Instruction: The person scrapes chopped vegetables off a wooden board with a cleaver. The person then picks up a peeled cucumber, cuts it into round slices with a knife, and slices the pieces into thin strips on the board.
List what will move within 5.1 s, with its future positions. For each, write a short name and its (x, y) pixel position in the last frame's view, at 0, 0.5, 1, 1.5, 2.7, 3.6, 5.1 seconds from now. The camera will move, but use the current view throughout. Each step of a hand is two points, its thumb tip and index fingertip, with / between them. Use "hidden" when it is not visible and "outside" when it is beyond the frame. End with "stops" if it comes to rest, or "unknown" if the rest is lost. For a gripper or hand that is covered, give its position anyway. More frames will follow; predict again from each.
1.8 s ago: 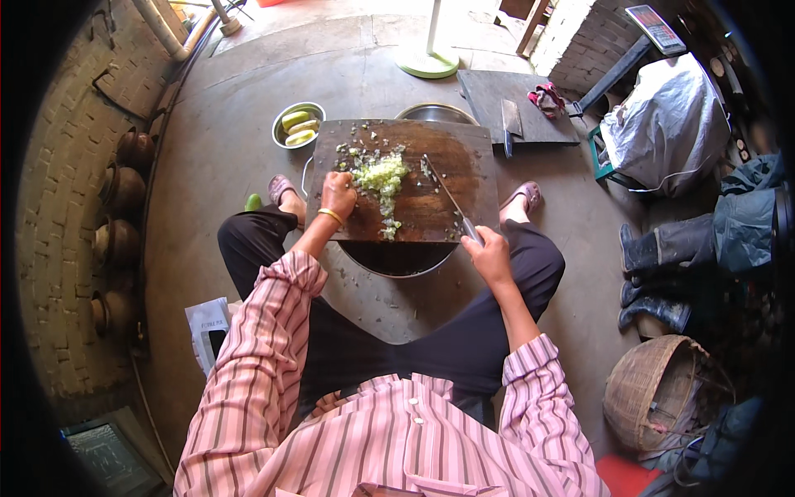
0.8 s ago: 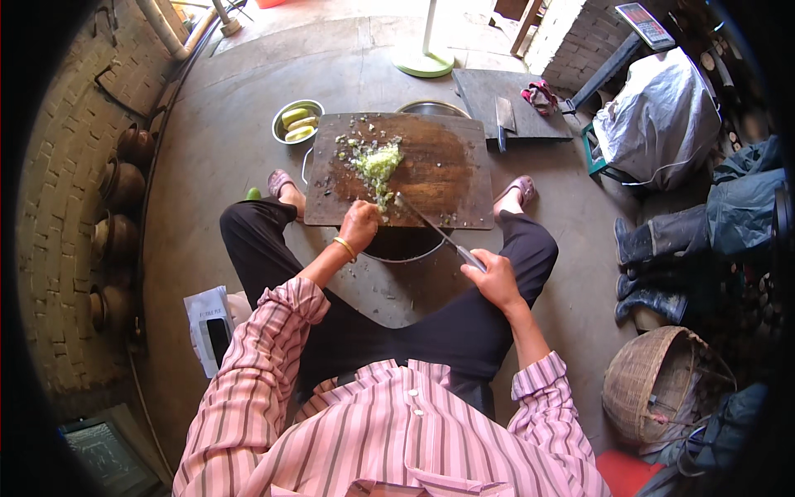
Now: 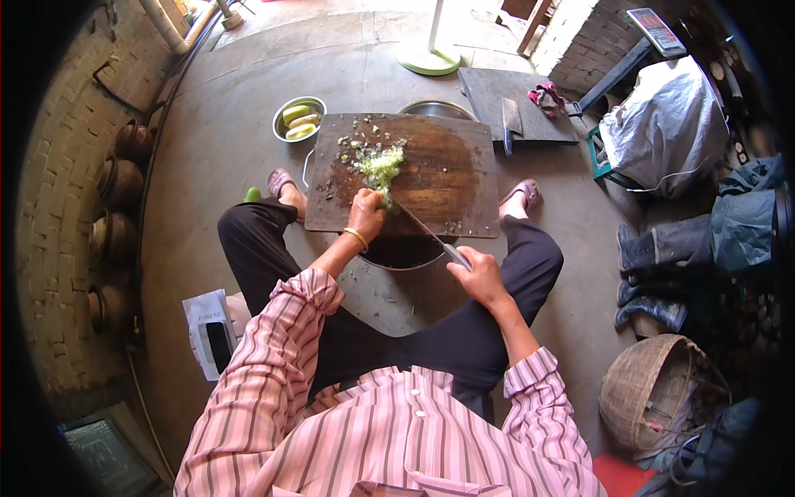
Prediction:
steel cleaver: (432, 235) (448, 261) (447, 268) (452, 234) (427, 168) (435, 255) (441, 261)
left hand: (380, 211)/(382, 203) (391, 232)/(394, 223) (400, 238)/(398, 234) (384, 211)/(384, 210) (358, 193)/(362, 178) (386, 238)/(389, 225) (392, 240)/(391, 228)
right hand: (453, 266)/(458, 255) (471, 298)/(473, 296) (477, 305)/(476, 313) (475, 274)/(477, 283) (453, 182)/(452, 172) (462, 288)/(465, 277) (472, 298)/(474, 290)

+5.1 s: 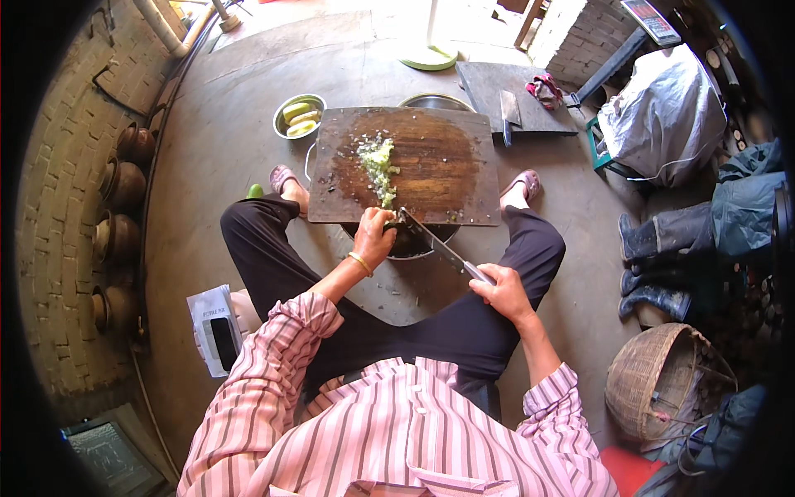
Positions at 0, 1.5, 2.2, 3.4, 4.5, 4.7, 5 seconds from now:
steel cleaver: (442, 248) (446, 214) (445, 247) (437, 194) (432, 168) (419, 200) (432, 208)
pile of chopped green vegetables: (378, 163) (383, 177) (380, 173) (380, 173) (380, 173) (381, 186) (376, 192)
left hand: (394, 230)/(392, 218) (369, 206)/(373, 188) (386, 237)/(388, 219) (362, 205)/(365, 192) (359, 200)/(362, 183) (363, 202)/(364, 184) (367, 210)/(366, 191)
right hand: (474, 284)/(476, 277) (470, 241)/(474, 228) (477, 276)/(478, 262) (464, 228)/(468, 219) (457, 197)/(458, 189) (454, 221)/(456, 211) (463, 241)/(464, 230)

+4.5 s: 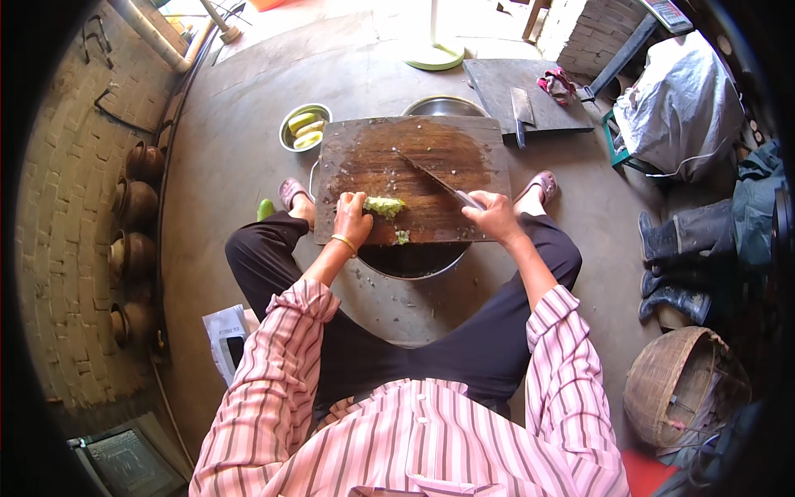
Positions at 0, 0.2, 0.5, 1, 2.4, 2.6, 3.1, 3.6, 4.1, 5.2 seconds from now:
steel cleaver: (440, 183) (428, 218) (441, 226) (453, 254) (405, 220) (416, 245) (450, 250) (468, 260) (452, 240) (452, 221)
left hand: (367, 218)/(369, 200) (372, 219)/(371, 200) (376, 227)/(373, 207) (394, 252)/(394, 232) (365, 246)/(365, 230) (365, 253)/(364, 238) (428, 239)/(400, 207) (411, 205)/(399, 206) (418, 202)/(419, 196) (306, 259)/(288, 267)
right hand: (467, 213)/(468, 203) (465, 239)/(466, 227) (474, 260)/(476, 248) (494, 284)/(493, 270) (445, 241)/(444, 228) (464, 263)/(460, 249) (483, 284)/(477, 291) (498, 302)/(487, 305) (474, 279)/(470, 280) (453, 273)/(457, 271)

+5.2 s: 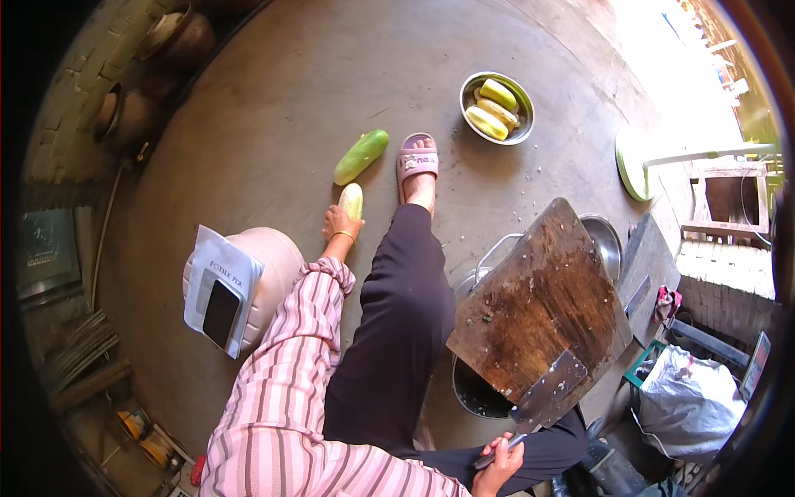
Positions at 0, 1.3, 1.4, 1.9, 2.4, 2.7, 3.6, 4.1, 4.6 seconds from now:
steel cleaver: (543, 400) (557, 399) (560, 394) (550, 380) (546, 395) (544, 396) (554, 374) (542, 400) (554, 366)
pale peeled cucumber: (350, 204) (526, 342) (530, 352) (524, 348) stops
left hand: (363, 224)/(336, 210) (506, 360)/(533, 325) (514, 362)/(548, 333) (513, 355)/(542, 340) (512, 351)/(541, 339) (514, 357)/(543, 344) (511, 357)/(539, 345) (503, 353)/(534, 336) (508, 354)/(543, 340)
right hand: (506, 440)/(508, 437) (527, 433)/(515, 431) (531, 430)/(520, 428) (525, 413)/(518, 413) (523, 423)/(517, 425) (522, 424)/(515, 426) (526, 406)/(518, 409) (519, 428)/(514, 428) (530, 396)/(522, 399)

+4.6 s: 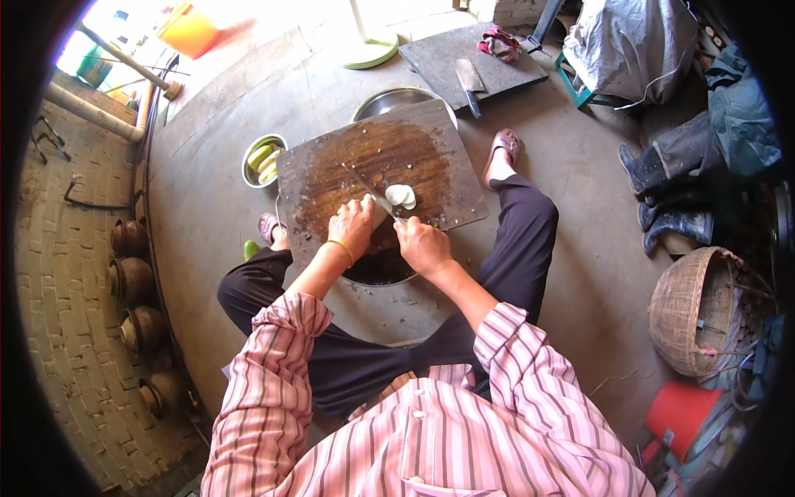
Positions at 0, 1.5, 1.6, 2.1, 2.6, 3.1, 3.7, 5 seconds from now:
steel cleaver: (376, 198) (378, 218) (375, 215) (369, 205) (375, 214) (375, 217) (362, 200) (366, 227)
pale peeled cucumber: (368, 219) (363, 219) (362, 219) (361, 221) (361, 221) (358, 223) (359, 225) (350, 228)
left hand: (367, 232)/(366, 199) (363, 226)/(361, 214) (362, 226)/(361, 213) (362, 227)/(360, 206) (363, 230)/(360, 208) (361, 226)/(358, 213) (365, 229)/(360, 209) (364, 232)/(354, 219)
right hand: (400, 228)/(413, 235) (408, 255)/(423, 260) (405, 251)/(420, 257) (398, 237)/(411, 242) (400, 245)/(415, 252) (401, 249)/(415, 255) (385, 228)/(399, 236) (399, 261)/(415, 265)

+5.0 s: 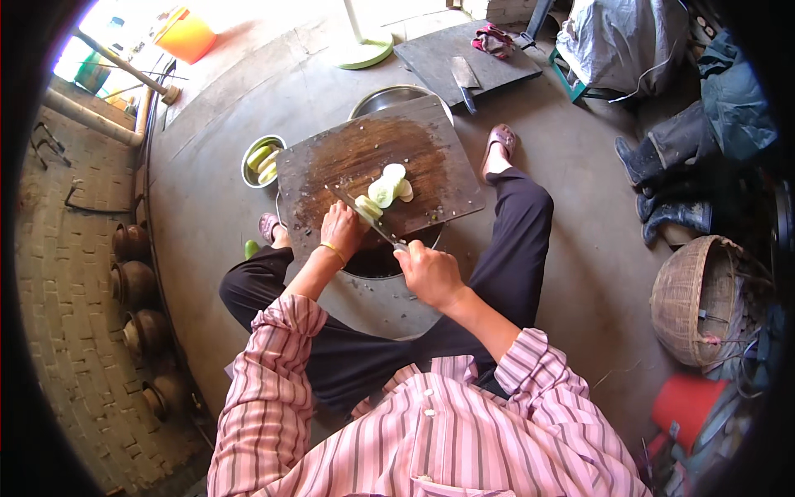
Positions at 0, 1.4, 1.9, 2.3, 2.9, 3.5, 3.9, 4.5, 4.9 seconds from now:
steel cleaver: (368, 220) (361, 204) (368, 203) (361, 218) (358, 203) (363, 218) (360, 210) (358, 222) (354, 218)
right hand: (400, 252)/(416, 256) (386, 233)/(400, 239) (389, 219)/(402, 227) (393, 251)/(408, 255) (385, 230)/(400, 236) (386, 245)/(402, 252) (385, 236)/(400, 242) (381, 247)/(398, 253) (382, 244)/(398, 249)

